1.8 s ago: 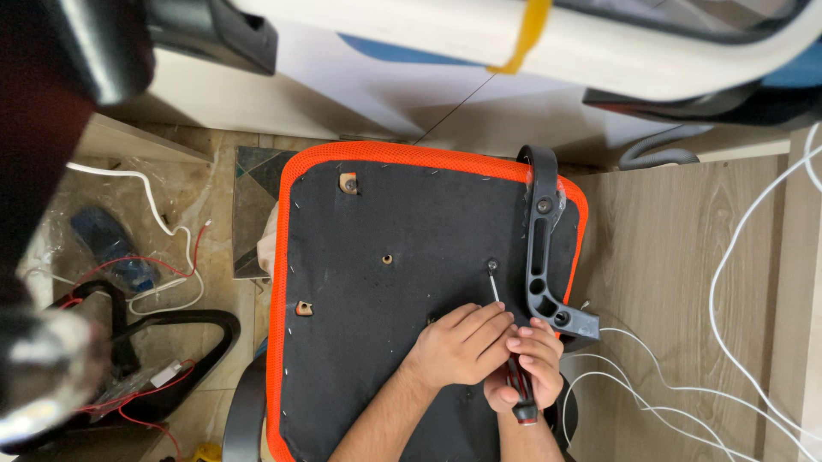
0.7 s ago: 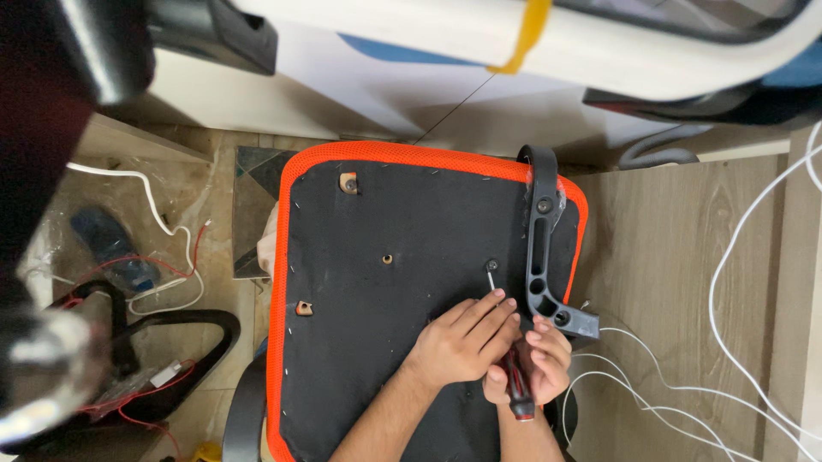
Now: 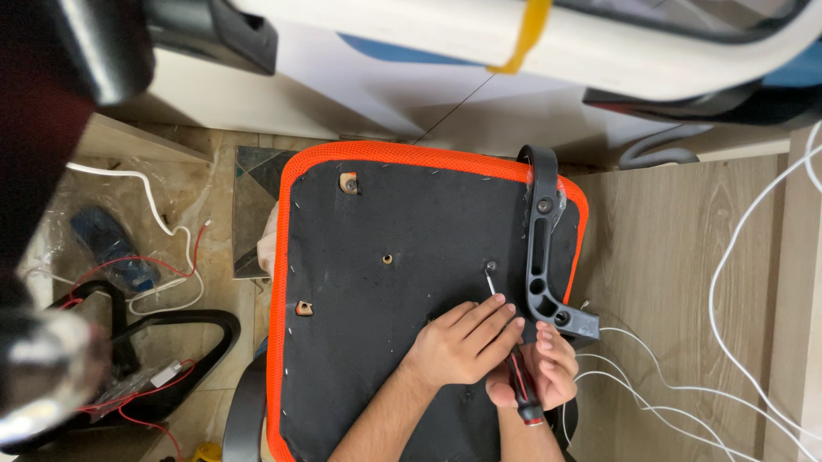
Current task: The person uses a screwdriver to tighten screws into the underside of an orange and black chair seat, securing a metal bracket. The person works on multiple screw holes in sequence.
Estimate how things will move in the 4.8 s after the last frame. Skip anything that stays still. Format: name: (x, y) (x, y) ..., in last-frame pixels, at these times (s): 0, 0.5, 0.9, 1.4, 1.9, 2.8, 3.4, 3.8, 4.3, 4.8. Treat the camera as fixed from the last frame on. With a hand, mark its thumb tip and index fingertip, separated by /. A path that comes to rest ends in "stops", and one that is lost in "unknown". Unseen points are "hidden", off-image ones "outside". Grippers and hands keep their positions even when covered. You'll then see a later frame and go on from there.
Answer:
red and black screwdriver: (515, 357) (509, 354) (517, 354) (513, 352) (530, 347) (532, 356) (529, 355) (530, 353) (528, 354) (522, 358)
left hand: (511, 336)/(517, 319) (520, 332)/(512, 311) (508, 337)/(513, 318) (505, 331)/(509, 317) (487, 313)/(494, 291) (491, 306)/(500, 275) (493, 305)/(500, 274) (505, 326)/(514, 300) (520, 343)/(522, 325) (520, 345)/(524, 323)
right hand: (502, 404)/(550, 362) (482, 390)/(536, 382) (499, 384)/(552, 383) (496, 382)/(543, 383) (528, 383)/(572, 376) (537, 398)/(571, 384) (527, 387)/(562, 381) (533, 391)/(564, 377) (524, 396)/(557, 373) (522, 402)/(541, 374)

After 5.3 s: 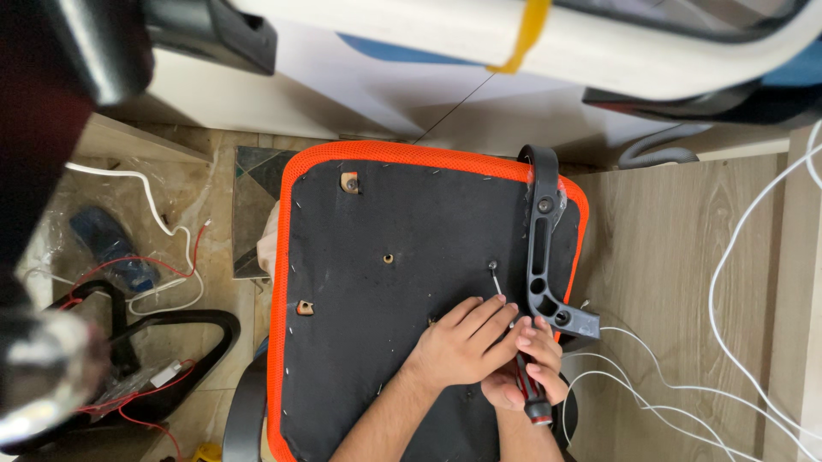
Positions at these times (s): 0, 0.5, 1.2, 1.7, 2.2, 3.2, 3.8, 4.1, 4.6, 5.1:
red and black screwdriver: (520, 358) (520, 358) (516, 361) (505, 360) (494, 358) (500, 355) (511, 355) (500, 355) stops
left hand: (515, 342)/(517, 324) (512, 341)/(514, 320) (495, 307)/(500, 277) (493, 313)/(497, 294) (490, 306)/(490, 288) (497, 332)/(500, 320) (501, 335)/(507, 314) (496, 324)/(498, 315) (496, 323)/(499, 310) (494, 329)/(498, 306)
right hand: (518, 404)/(534, 365) (520, 402)/(534, 358) (510, 399)/(533, 354) (491, 402)/(533, 368) (468, 393)/(525, 385) (475, 390)/(520, 379) (501, 395)/(533, 368) (479, 396)/(522, 372) (481, 390)/(516, 364) (484, 385)/(535, 377)

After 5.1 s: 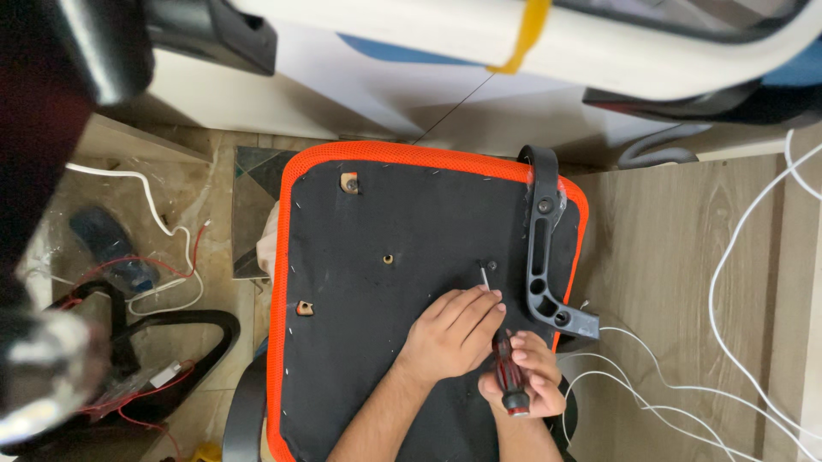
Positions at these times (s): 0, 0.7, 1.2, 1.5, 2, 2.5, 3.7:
small black screw: (482, 264) (480, 263) (478, 261) (475, 258) (475, 259) (471, 254) (465, 255)
right hand: (485, 384)/(536, 376) (479, 383)/(524, 381) (470, 391)/(518, 375) (467, 384)/(518, 384) (462, 382)/(514, 384) (484, 377)/(528, 389) (480, 387)/(537, 377)

